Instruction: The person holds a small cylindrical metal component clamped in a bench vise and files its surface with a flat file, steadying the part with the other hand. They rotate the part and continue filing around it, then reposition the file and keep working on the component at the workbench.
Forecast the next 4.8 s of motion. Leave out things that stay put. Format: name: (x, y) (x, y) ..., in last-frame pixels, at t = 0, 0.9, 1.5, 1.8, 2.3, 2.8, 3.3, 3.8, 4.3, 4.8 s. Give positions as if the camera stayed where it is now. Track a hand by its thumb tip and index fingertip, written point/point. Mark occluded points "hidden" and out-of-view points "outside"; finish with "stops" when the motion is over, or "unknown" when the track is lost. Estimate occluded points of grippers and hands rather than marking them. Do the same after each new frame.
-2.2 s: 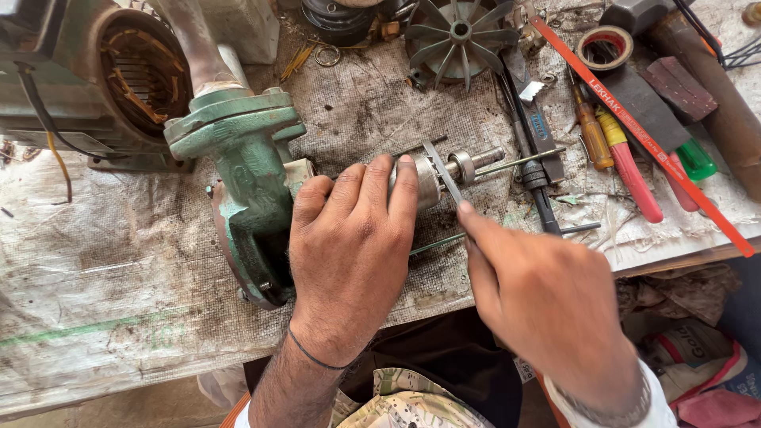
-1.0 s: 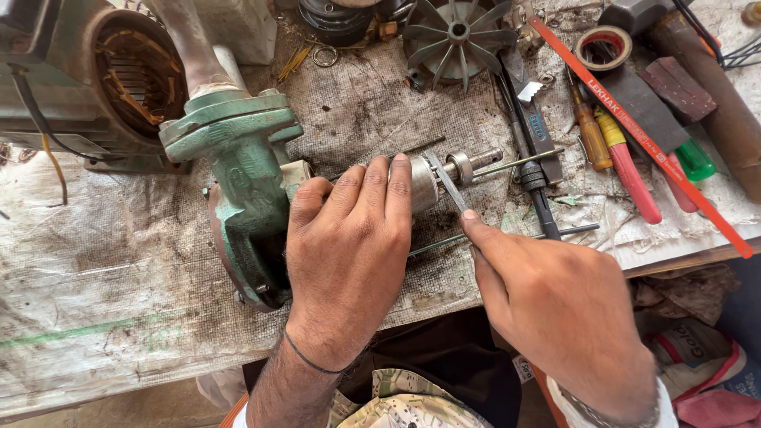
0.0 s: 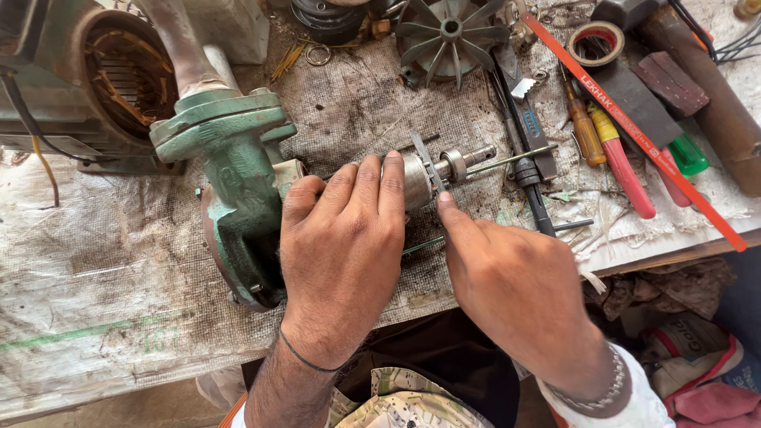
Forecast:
flat file with black and yellow handle: (436, 181) (436, 174) (444, 175) (447, 175) (450, 166) (434, 184) (432, 176) (442, 187) (444, 196) (438, 199)
right hand: (461, 248)/(450, 208) (455, 234)/(448, 201) (461, 229)/(456, 198) (467, 235)/(461, 206) (460, 216)/(457, 187) (456, 251)/(450, 210) (449, 236)/(435, 187) (461, 249)/(450, 203) (464, 264)/(447, 211) (457, 271)/(445, 214)

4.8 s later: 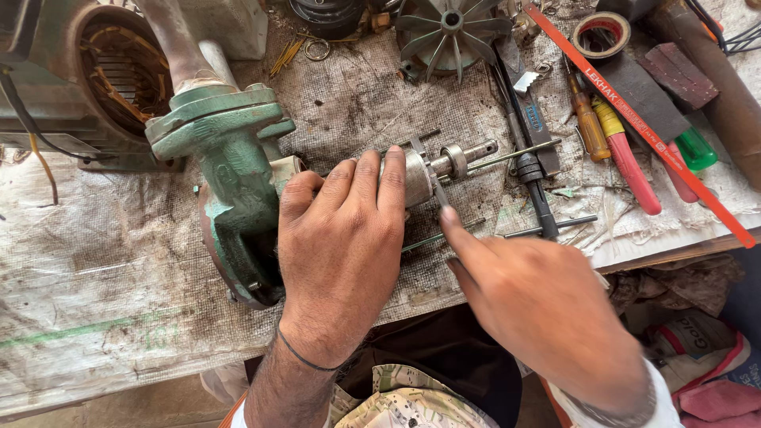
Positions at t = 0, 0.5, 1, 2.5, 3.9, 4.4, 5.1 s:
flat file with black and yellow handle: (440, 195) (435, 180) (439, 180) (505, 190) (452, 195) (451, 193) (452, 200)
right hand: (459, 268)/(446, 210) (458, 252)/(445, 197) (462, 249)/(449, 201) (510, 219)/(533, 191) (461, 222)/(466, 198) (455, 229)/(463, 191) (475, 262)/(465, 212)

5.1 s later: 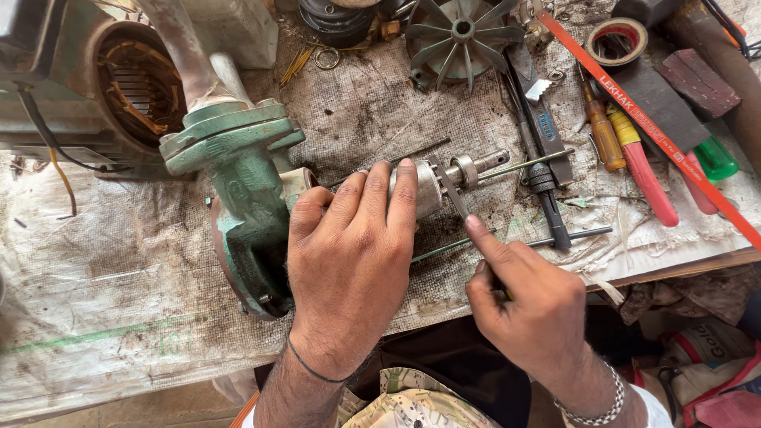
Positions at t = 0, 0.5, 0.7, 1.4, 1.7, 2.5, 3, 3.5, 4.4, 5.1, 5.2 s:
flat file with black and yellow handle: (461, 207) (461, 224) (454, 216) (457, 224) (453, 201) (457, 199) (454, 183) (453, 190) (461, 184) (470, 190) (473, 192)
right hand: (485, 269)/(474, 219) (468, 284)/(464, 231) (465, 285)/(459, 229) (470, 293)/(465, 240) (466, 267)/(459, 218) (464, 241)/(465, 215) (472, 236)/(463, 196) (464, 247)/(459, 209) (468, 237)/(467, 203) (479, 239)/(479, 206) (482, 239)/(479, 207)

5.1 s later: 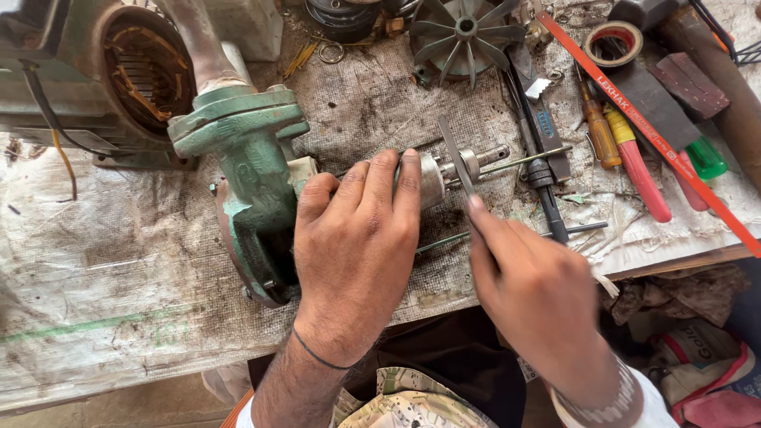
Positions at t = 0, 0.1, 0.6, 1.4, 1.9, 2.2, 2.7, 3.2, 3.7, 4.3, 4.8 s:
flat file with black and yellow handle: (468, 188) (472, 189) (481, 203) (452, 183) (449, 193) (448, 188) (470, 191) (452, 200) (449, 193) (451, 191) (464, 209)
right hand: (477, 236)/(477, 204) (480, 236)/(478, 205) (487, 247)/(483, 215) (466, 238)/(460, 204) (464, 249)/(461, 213) (463, 248)/(457, 208) (483, 243)/(477, 208) (458, 249)/(451, 207) (457, 248)/(453, 206) (464, 241)/(473, 210) (473, 259)/(466, 210)

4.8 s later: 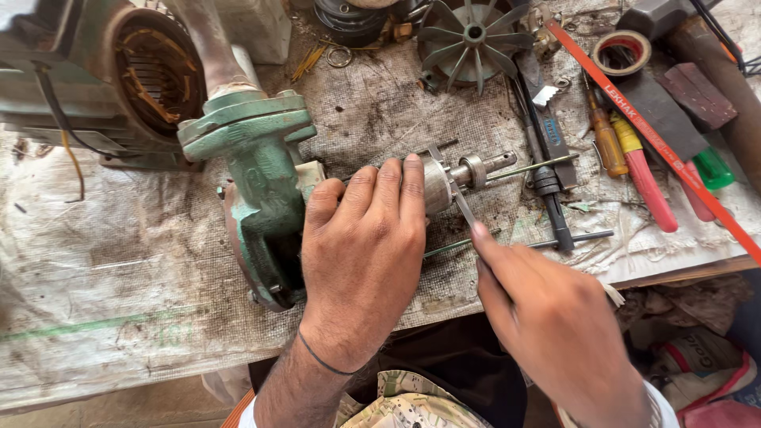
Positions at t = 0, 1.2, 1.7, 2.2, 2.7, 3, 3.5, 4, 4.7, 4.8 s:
flat file with black and yellow handle: (468, 214) (479, 208) (474, 197) (475, 194) (479, 195) (478, 190) (485, 202) (479, 207) (458, 188) (462, 196)
right hand: (476, 264)/(470, 215) (483, 250)/(484, 222) (476, 244)/(476, 213) (485, 246)/(487, 225) (489, 241)/(493, 220) (490, 236)/(491, 214) (488, 240)/(491, 216) (482, 248)/(482, 226) (469, 240)/(469, 214) (469, 246)/(471, 215)

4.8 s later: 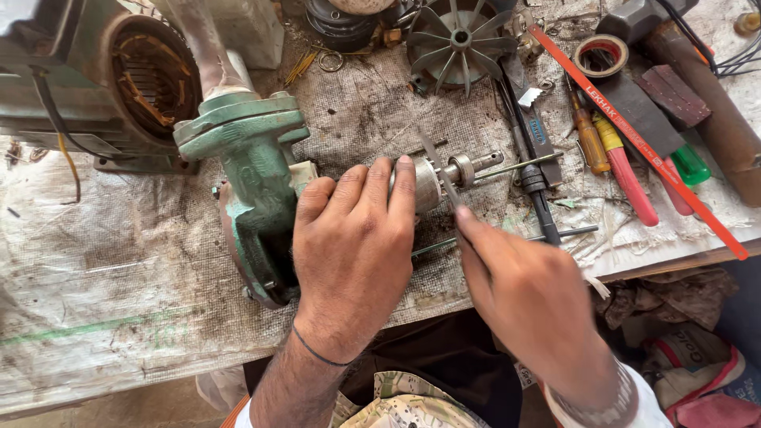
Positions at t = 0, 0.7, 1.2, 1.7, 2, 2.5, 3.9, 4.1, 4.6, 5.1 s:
flat file with black and yellow handle: (453, 196) (460, 200) (462, 207) (455, 190) (457, 187) (457, 184) (446, 198) (450, 208) (456, 191) (453, 177)
left hand: (392, 209)/(400, 159) (405, 201)/(404, 163) (399, 204)/(405, 169) (400, 205)/(407, 170) (406, 203)/(412, 178) (390, 210)/(395, 154) (391, 210)/(391, 166) stops
right hand: (461, 244)/(463, 214) (468, 244)/(469, 218) (467, 250)/(467, 218) (465, 240)/(465, 215) (468, 233)/(467, 209) (464, 231)/(466, 204) (448, 249)/(451, 214) (455, 256)/(456, 219) (462, 243)/(462, 215) (461, 224)/(461, 200)

